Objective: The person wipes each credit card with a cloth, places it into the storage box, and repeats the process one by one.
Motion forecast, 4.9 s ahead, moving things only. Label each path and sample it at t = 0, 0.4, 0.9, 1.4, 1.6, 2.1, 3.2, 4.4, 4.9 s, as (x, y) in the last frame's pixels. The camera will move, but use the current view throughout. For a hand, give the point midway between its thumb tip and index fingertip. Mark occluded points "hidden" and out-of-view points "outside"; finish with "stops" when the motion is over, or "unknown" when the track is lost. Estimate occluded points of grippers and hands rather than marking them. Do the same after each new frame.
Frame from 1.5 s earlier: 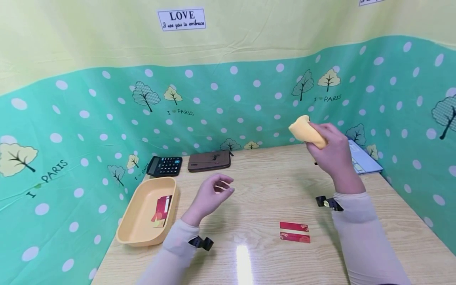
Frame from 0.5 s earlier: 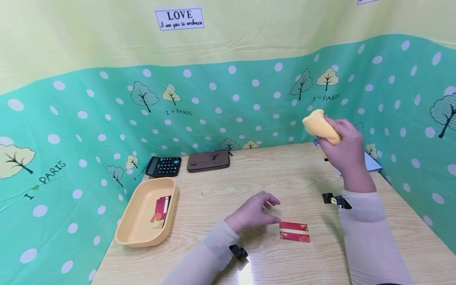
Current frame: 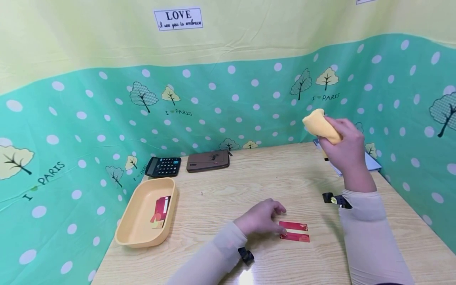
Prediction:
yellow cloth: (322, 127) (323, 126) (322, 126) (320, 127) (321, 126) (320, 126) (305, 131) (257, 157) (246, 166)
red credit card: (294, 232) (294, 232) (294, 232) (294, 232) (292, 231) (287, 220) (240, 168) (239, 166) (234, 165)
left hand: (285, 225) (286, 229) (286, 231) (286, 234) (284, 232) (278, 215) (230, 165) (226, 164) (226, 163)
right hand: (323, 125) (325, 124) (324, 125) (322, 126) (322, 126) (321, 126) (306, 131) (258, 159) (249, 167)

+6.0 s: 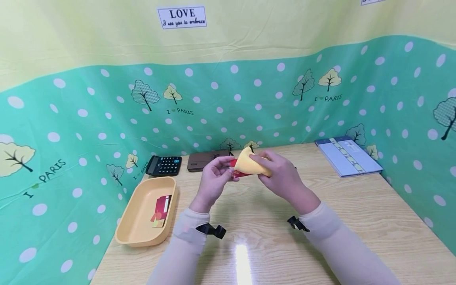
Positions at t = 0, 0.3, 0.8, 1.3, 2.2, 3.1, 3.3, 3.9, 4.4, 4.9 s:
yellow cloth: (251, 163) (250, 165) (268, 151) (272, 148) (272, 148) (260, 157) (254, 162) (256, 161) (251, 166) (267, 154)
red credit card: (241, 169) (236, 163) (240, 165) (240, 162) (235, 161) (242, 166) (244, 169) (245, 169) (237, 164) (235, 159)
left hand: (231, 164) (227, 162) (226, 164) (228, 163) (223, 161) (229, 164) (232, 165) (233, 165) (230, 163) (221, 159)
right hand: (254, 165) (254, 165) (271, 152) (275, 149) (275, 149) (262, 159) (256, 164) (257, 164) (253, 167) (269, 155)

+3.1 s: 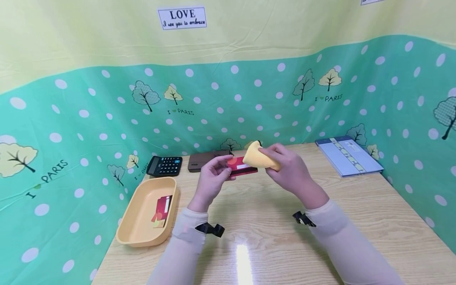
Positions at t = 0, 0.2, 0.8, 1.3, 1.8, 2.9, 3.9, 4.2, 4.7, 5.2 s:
yellow cloth: (260, 158) (254, 162) (256, 161) (251, 166) (267, 154) (289, 141) (302, 141) (305, 145) (315, 155) (326, 160)
red credit card: (242, 166) (244, 169) (246, 169) (237, 164) (235, 160) (219, 156) (161, 176) (155, 187) (157, 194) (162, 204)
left hand: (229, 164) (232, 166) (233, 165) (230, 163) (221, 159) (205, 162) (149, 185) (143, 193) (143, 197) (149, 205)
right hand: (262, 159) (256, 164) (258, 164) (254, 167) (269, 156) (291, 142) (305, 141) (308, 146) (318, 157) (329, 162)

